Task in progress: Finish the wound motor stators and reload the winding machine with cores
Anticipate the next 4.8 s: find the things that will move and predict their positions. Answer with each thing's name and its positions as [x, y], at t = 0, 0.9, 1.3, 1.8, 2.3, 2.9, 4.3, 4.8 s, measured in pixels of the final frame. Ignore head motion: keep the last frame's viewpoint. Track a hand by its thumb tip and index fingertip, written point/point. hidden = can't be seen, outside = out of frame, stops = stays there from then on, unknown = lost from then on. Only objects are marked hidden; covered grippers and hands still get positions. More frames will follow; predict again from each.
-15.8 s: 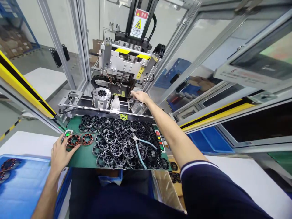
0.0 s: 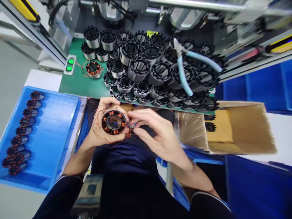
copper-wound stator: [114, 122] [124, 128] [119, 127] [127, 123] [122, 123] [121, 130] [125, 135] [123, 137]
right hand: [131, 129]/[125, 114] [140, 134]/[137, 135] [131, 142]/[130, 145] [136, 129]/[138, 132] [134, 139]/[135, 141] [132, 137]/[137, 147] [136, 137]/[133, 135] [139, 137]/[135, 137]

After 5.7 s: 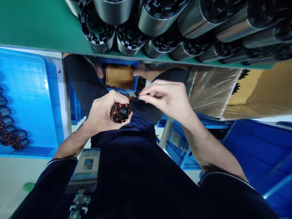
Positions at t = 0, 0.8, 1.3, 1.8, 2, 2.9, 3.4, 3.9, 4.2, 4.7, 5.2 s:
copper-wound stator: [120, 112] [130, 124] [135, 120] [136, 123] [134, 124] [24, 108] [6, 15] outside stops
copper-wound stator: hidden hidden hidden hidden hidden hidden [109, 126] [117, 100] [103, 95] [111, 102] [115, 101]
left hand: [131, 117]/[126, 105] [156, 144]/[145, 113] [141, 140]/[143, 115] [139, 124]/[145, 119] [136, 130]/[144, 133] [9, 110]/[27, 99] [24, 24]/outside [121, 117]/[115, 86] [129, 114]/[113, 73] [131, 135]/[118, 86] [127, 107]/[129, 89]
right hand: [140, 102]/[140, 98] [150, 120]/[158, 129] [144, 122]/[152, 125] [163, 130]/[153, 119] [141, 132]/[150, 140] outside [110, 135]/[112, 132] [111, 106]/[117, 107] [118, 126]/[123, 56] [142, 109]/[130, 97] [120, 138]/[114, 136]

